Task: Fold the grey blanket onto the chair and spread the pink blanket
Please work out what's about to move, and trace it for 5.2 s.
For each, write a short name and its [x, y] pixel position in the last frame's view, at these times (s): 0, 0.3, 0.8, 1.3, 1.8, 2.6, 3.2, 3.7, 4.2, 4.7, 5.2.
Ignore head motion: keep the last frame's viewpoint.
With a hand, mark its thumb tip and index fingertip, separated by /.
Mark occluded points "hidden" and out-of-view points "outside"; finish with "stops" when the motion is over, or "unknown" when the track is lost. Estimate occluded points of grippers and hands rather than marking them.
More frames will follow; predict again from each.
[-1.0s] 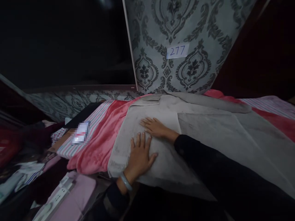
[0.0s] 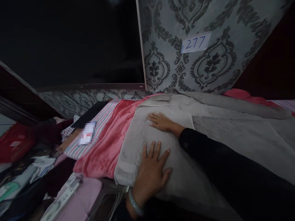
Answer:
small grey plush blanket: [205, 150] [205, 150] [205, 150] [205, 150] [205, 150] [212, 148] [208, 155] [188, 148] [179, 143] [180, 144] [178, 142]
left hand: [168, 170]/[170, 151] [171, 184]/[172, 161] [171, 177]/[173, 159] [205, 202]/[212, 180] [197, 209]/[214, 191] [199, 150]/[198, 138] [192, 132]/[190, 127] [174, 136]/[172, 131] [162, 132]/[163, 126] [163, 152]/[163, 140] [159, 151]/[160, 136]
right hand: [148, 126]/[145, 119] [152, 118]/[150, 112] [163, 126]/[160, 116] [175, 121]/[173, 114] [191, 120]/[191, 110] [290, 161]/[283, 150] [224, 132]/[211, 118] [198, 143]/[193, 137] [236, 150]/[232, 144] [237, 151]/[230, 144] [199, 161]/[196, 138]

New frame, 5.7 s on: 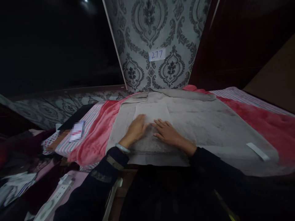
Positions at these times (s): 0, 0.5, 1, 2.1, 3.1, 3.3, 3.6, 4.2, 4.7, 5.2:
left hand: [147, 125]/[146, 117] [144, 129]/[143, 120] [153, 116]/[155, 110] [165, 110]/[166, 105] [151, 116]/[152, 109] [151, 116]/[150, 110] [149, 143]/[148, 129] [141, 153]/[143, 141] [140, 154]/[144, 144] [142, 149]/[143, 135]
right hand: [153, 136]/[151, 127] [151, 141]/[147, 132] [151, 142]/[145, 133] [150, 142]/[145, 132] [151, 149]/[145, 139] [153, 156]/[146, 145] [156, 133]/[150, 127] [136, 119]/[133, 115] [135, 111]/[133, 108] [129, 126]/[124, 122]

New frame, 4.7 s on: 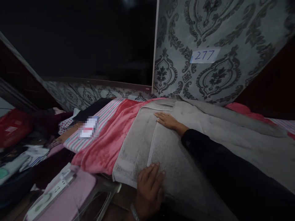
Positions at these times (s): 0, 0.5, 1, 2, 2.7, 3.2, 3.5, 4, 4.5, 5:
small grey plush blanket: [180, 149] [180, 149] [180, 149] [180, 149] [180, 149] [180, 149] [180, 149] [180, 147] [190, 128] [201, 109]
left hand: [158, 187]/[167, 174] [160, 177]/[166, 158] [160, 179]/[162, 161] [208, 211]/[220, 191] [205, 211]/[221, 194] [200, 207]/[214, 188] [193, 198]/[202, 174] [181, 181]/[190, 169] [198, 135]/[203, 131] unknown
right hand: [156, 119]/[154, 113] [147, 137]/[141, 130] [149, 116]/[145, 114] [182, 146]/[175, 133] [188, 119]/[187, 112] [219, 171]/[213, 155] [215, 178]/[198, 164] [219, 173]/[200, 167] [197, 165]/[199, 161] [243, 168]/[226, 149]

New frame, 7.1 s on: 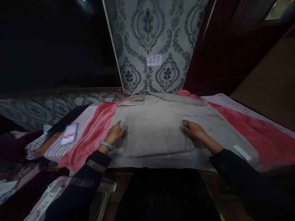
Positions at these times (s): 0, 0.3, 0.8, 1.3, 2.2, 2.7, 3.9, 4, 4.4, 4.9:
left hand: [127, 128]/[122, 121] [141, 119]/[139, 113] [142, 122]/[140, 116] [144, 126]/[143, 118] [146, 138]/[146, 128] [136, 123]/[136, 118] [143, 137]/[143, 129] [144, 138]/[143, 130] [144, 137]/[143, 129] [148, 141]/[146, 131]
right hand: [179, 127]/[179, 121] [144, 119]/[141, 113] [159, 120]/[161, 113] [165, 127]/[163, 118] [179, 133]/[178, 123] [135, 122]/[134, 117] [146, 141]/[143, 132] [149, 142]/[149, 132] [187, 146]/[190, 134] [147, 132]/[144, 125]

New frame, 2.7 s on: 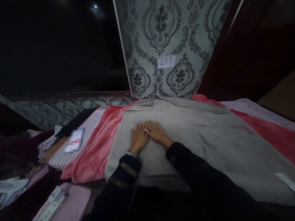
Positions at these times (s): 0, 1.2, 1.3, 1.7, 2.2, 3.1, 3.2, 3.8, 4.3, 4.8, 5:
left hand: [146, 132]/[144, 125] [154, 150]/[153, 139] [154, 151]/[153, 140] [155, 150]/[153, 139] [160, 155]/[156, 142] [151, 175]/[156, 161] [150, 164]/[148, 149] [147, 134]/[148, 127] [150, 131]/[147, 124] stops
right hand: [144, 130]/[143, 123] [157, 155]/[153, 143] [161, 157]/[160, 143] [209, 165]/[211, 150] [159, 144]/[155, 134] [145, 143]/[144, 134] [145, 147]/[142, 138] [178, 139]/[176, 130] [151, 130]/[151, 122] [182, 125]/[182, 119] [190, 132]/[191, 124]

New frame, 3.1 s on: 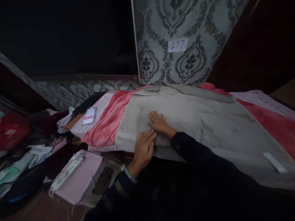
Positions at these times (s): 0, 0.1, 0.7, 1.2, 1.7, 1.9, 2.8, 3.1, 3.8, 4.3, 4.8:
small grey plush blanket: [170, 124] [170, 124] [170, 124] [170, 124] [170, 124] [170, 124] [171, 123] [170, 123] [169, 123] [169, 123] [175, 116]
left hand: [152, 143]/[157, 134] [151, 137]/[150, 126] [151, 114]/[152, 108] [153, 113]/[151, 107] [154, 113]/[151, 107] [154, 113]/[151, 107] [145, 120]/[139, 116] [145, 119]/[138, 116] [144, 119]/[139, 117] [148, 120]/[144, 118] [150, 115]/[147, 112]
right hand: [148, 122]/[147, 115] [148, 125]/[145, 118] [178, 121]/[178, 113] [154, 112]/[155, 106] [184, 111]/[185, 106] [190, 117]/[192, 111] [195, 122]/[196, 127] [195, 122]/[197, 126] [194, 124]/[194, 127] [192, 122]/[192, 122] [195, 102]/[195, 100]

